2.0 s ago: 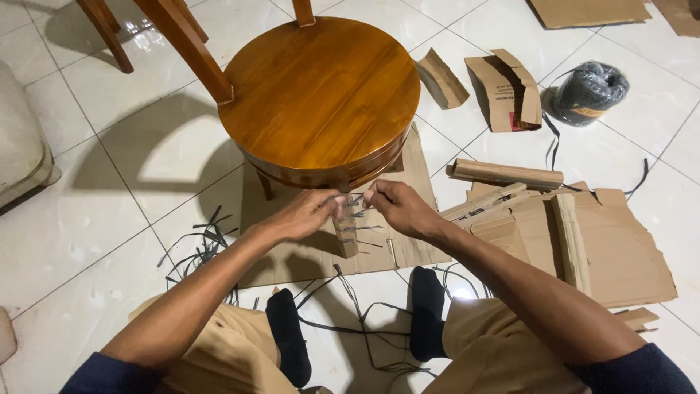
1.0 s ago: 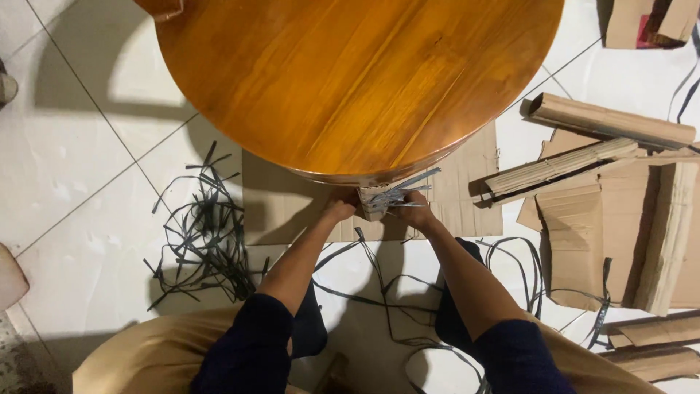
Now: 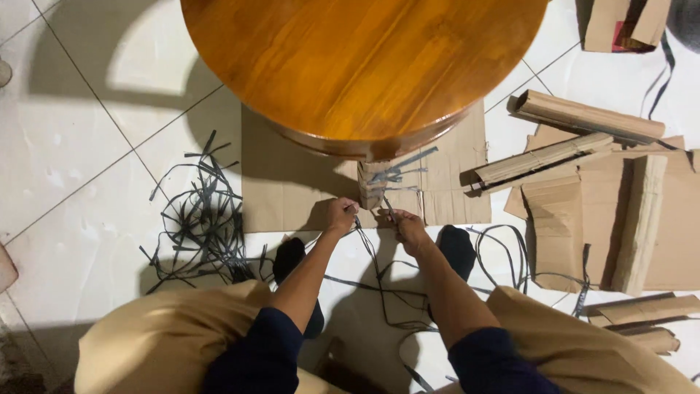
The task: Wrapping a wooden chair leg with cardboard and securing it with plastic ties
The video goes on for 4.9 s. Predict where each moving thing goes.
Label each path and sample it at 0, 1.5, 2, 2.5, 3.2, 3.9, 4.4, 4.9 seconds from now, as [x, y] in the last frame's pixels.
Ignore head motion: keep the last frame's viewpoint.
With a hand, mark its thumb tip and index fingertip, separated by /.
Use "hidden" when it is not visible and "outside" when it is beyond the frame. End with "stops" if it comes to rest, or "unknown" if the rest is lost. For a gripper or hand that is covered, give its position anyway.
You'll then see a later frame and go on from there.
black plastic tie: [385, 206] [368, 216] stops
left hand: [355, 206]/[355, 205] [366, 216]/[364, 217] [367, 215]/[362, 214] [368, 213]/[367, 214] [366, 220]/[367, 216] [366, 224]/[366, 216] [365, 218]/[364, 213] [367, 226]/[364, 214]
right hand: [394, 212]/[387, 213] [372, 221]/[370, 227] [374, 224]/[371, 233] [374, 222]/[369, 230] [381, 211]/[374, 218] [371, 215]/[370, 229] [369, 227]/[365, 239] [377, 206]/[371, 217]

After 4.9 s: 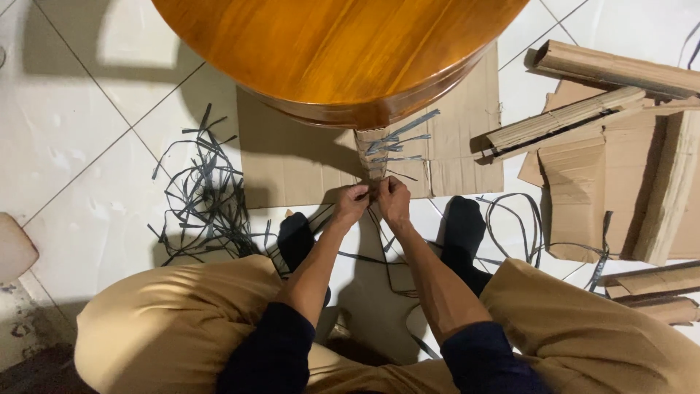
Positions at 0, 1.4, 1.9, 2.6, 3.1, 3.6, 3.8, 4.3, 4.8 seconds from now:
left hand: [374, 199]/[371, 186] [367, 198]/[366, 201] [357, 199]/[358, 198] [365, 192]/[365, 192] [369, 185]/[365, 187] [373, 197]/[368, 195] [379, 189]/[374, 192] [377, 189]/[368, 192] [376, 186]/[368, 190]
right hand: [382, 178]/[376, 190] [381, 187]/[374, 194] [400, 169]/[397, 167] [391, 171]/[387, 174] [394, 166]/[387, 168] [396, 163]/[393, 166] stops

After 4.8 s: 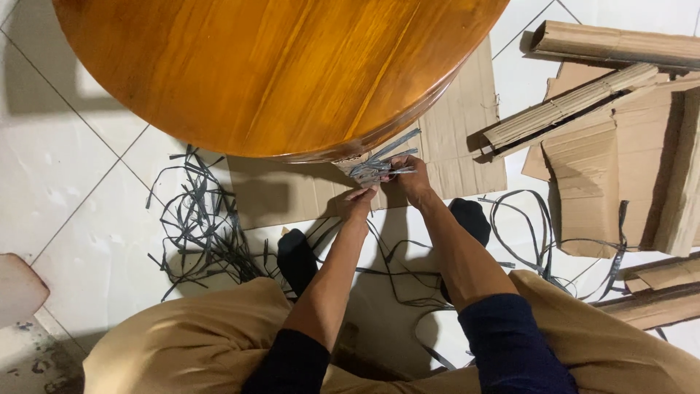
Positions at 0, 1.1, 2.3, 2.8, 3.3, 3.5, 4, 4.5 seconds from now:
right hand: [391, 159]/[391, 165] [380, 189]/[383, 194] [380, 186]/[381, 185] stops

